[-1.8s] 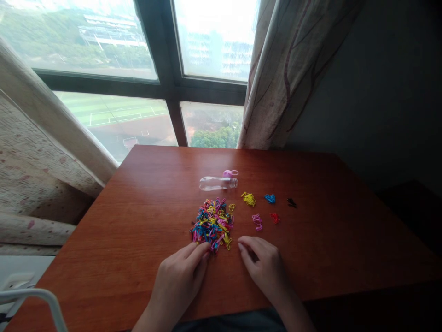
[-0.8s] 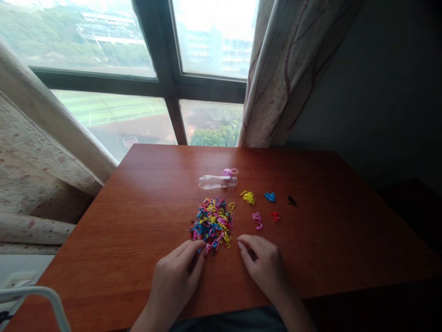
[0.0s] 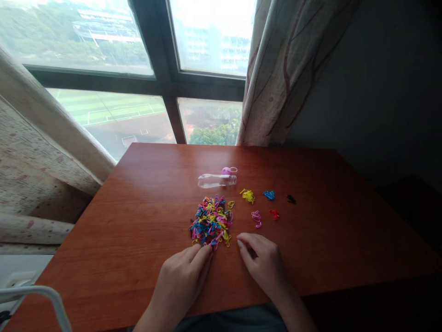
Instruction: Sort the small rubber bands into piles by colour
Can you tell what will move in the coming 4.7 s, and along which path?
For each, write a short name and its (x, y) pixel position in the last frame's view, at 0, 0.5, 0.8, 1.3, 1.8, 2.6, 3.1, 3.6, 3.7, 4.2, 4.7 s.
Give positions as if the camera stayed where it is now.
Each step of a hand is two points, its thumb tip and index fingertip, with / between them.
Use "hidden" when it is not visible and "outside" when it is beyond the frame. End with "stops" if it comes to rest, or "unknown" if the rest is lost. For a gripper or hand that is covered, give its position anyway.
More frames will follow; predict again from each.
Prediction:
black rubber band: hidden (209, 249) (222, 248) (256, 229) (292, 201) hidden hidden hidden hidden hidden hidden
yellow rubber band: (227, 240) (227, 240) (227, 240) (227, 240) (227, 240) (227, 240) (227, 240) (230, 237) (229, 237) (242, 215) (247, 194)
left hand: (210, 255)/(213, 251) (204, 255)/(210, 251) (214, 258)/(220, 256) (211, 262)/(217, 260) (210, 260)/(216, 259) (204, 253)/(205, 249) (222, 252)/(221, 252) (223, 247)/(224, 252) (222, 247)/(225, 252) (234, 216)/(233, 218) (244, 195)/(243, 192)
right hand: (242, 242)/(236, 243) (240, 244)/(234, 245) (230, 253)/(224, 247) (261, 231)/(257, 229) (296, 202)/(297, 200) (256, 236)/(251, 236) (249, 235)/(245, 236) stops

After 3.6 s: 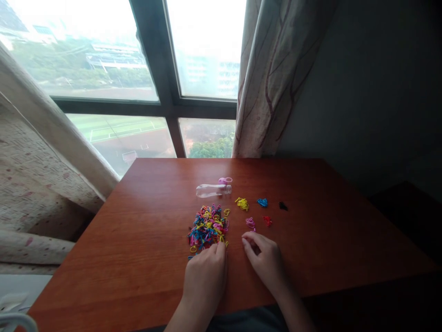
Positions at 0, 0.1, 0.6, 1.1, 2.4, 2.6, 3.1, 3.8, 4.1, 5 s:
yellow rubber band: (227, 243) (226, 243) (237, 222) (241, 202) hidden hidden hidden hidden hidden hidden
blue rubber band: hidden hidden hidden hidden (216, 253) (216, 253) (219, 256) (243, 235) (266, 205) hidden
pink rubber band: hidden hidden hidden hidden (213, 250) (212, 252) (215, 254) (212, 254) (213, 254) (226, 237)
left hand: (219, 253)/(221, 258) (219, 253)/(222, 259) (229, 222)/(229, 225) (239, 202)/(238, 200) (208, 252)/(210, 253) (207, 254)/(209, 255) (208, 257)/(211, 257) (206, 255)/(208, 256) (206, 255)/(208, 257) (222, 238)/(221, 239)
right hand: (246, 240)/(241, 241) (247, 240)/(241, 241) (246, 239)/(242, 240) (247, 240)/(241, 241) (230, 254)/(224, 255) (230, 254)/(224, 255) (228, 255)/(223, 256) (251, 238)/(247, 240) (270, 205)/(269, 208) (245, 249)/(239, 250)

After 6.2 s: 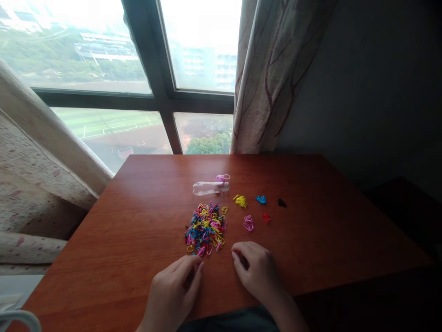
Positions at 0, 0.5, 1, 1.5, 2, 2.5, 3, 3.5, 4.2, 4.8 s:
yellow rubber band: (221, 241) (221, 241) (222, 240) (226, 239) (242, 198) hidden hidden hidden hidden hidden
pink rubber band: (219, 247) (219, 247) (219, 247) (219, 247) (219, 247) (219, 247) (221, 247) (246, 225) hidden hidden
left hand: (201, 266)/(203, 265) (201, 264)/(205, 262) (201, 264)/(205, 263) (202, 264)/(206, 264) (201, 263)/(205, 264) (204, 261)/(209, 260) (215, 251)/(216, 252) (239, 228)/(240, 231) (200, 266)/(206, 261) (191, 264)/(194, 257)
right hand: (238, 253)/(234, 258) (228, 247)/(222, 241) (229, 244)/(224, 243) (233, 243)/(228, 244) (247, 199)/(245, 200) (244, 233)/(239, 233) (243, 246)/(237, 246) (244, 253)/(239, 260) (240, 251)/(232, 252) (224, 251)/(218, 252)

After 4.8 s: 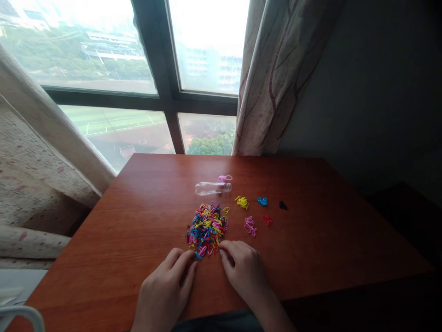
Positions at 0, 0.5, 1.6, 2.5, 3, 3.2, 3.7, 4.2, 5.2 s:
blue rubber band: (198, 256) (210, 255) (208, 259) (266, 203) hidden hidden hidden hidden hidden
yellow rubber band: hidden hidden (223, 247) (223, 247) (223, 247) (223, 247) (223, 247) (224, 246) (240, 199)
left hand: (193, 263)/(195, 256) (204, 257)/(208, 257) (198, 259)/(202, 254) (199, 259)/(205, 255) (195, 257)/(200, 257) (194, 259)/(198, 256) (199, 261)/(201, 259) (219, 256)/(222, 255) (241, 209)/(240, 212)
right hand: (225, 252)/(219, 252) (221, 255)/(220, 258) (216, 265)/(211, 269) (270, 203)/(269, 206) (243, 240)/(239, 243) (238, 247)/(234, 251) stops

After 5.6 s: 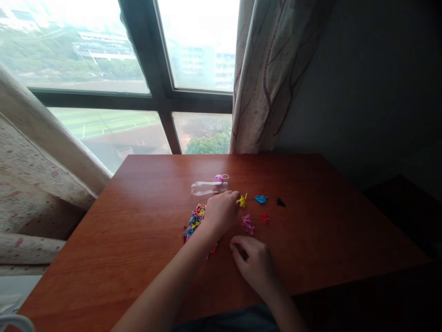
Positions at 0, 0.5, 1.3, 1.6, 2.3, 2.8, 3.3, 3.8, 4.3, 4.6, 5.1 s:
red rubber band: hidden hidden (212, 248) (213, 247) (215, 249) (267, 223) (268, 221) hidden hidden hidden hidden
left hand: (237, 201)/(237, 201) (208, 249)/(214, 250) (198, 261)/(204, 260) (198, 260)/(204, 259) (198, 261)/(204, 259) (198, 262)/(203, 259) (197, 262)/(203, 259) (198, 260)/(202, 259) (203, 261)/(206, 261) (197, 262)/(204, 257) (200, 263)/(205, 261)
right hand: (236, 246)/(230, 248) (234, 246)/(231, 251) (218, 253)/(215, 249) (219, 251)/(213, 252) (222, 252)/(218, 257) (268, 229)/(268, 230) (272, 225)/(271, 226) (235, 247)/(232, 250) (235, 250)/(230, 253) (234, 250)/(229, 254) (219, 259)/(213, 258)

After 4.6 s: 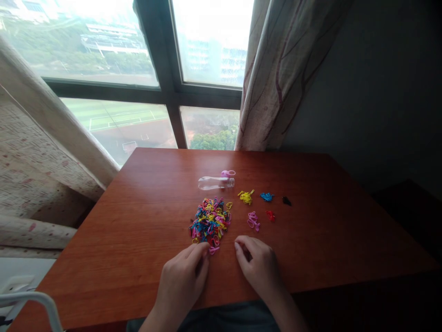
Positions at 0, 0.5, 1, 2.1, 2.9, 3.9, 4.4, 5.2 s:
pink rubber band: (215, 249) (215, 249) (214, 250) (215, 252) (242, 232) hidden hidden hidden
pink rubber band: (211, 252) (212, 252) (211, 252) (210, 251) (208, 248) (250, 220) hidden hidden
left hand: (204, 254)/(210, 250) (206, 255)/(211, 254) (204, 256)/(208, 253) (204, 253)/(207, 253) (202, 253)/(204, 252) (243, 224)/(242, 228) (239, 222)/(238, 226) (203, 254)/(203, 254)
right hand: (240, 244)/(235, 248) (225, 252)/(219, 251) (222, 252)/(217, 253) (223, 252)/(220, 258) (248, 236)/(244, 238) (247, 245)/(244, 251) (246, 244)/(242, 248) (232, 245)/(228, 250)

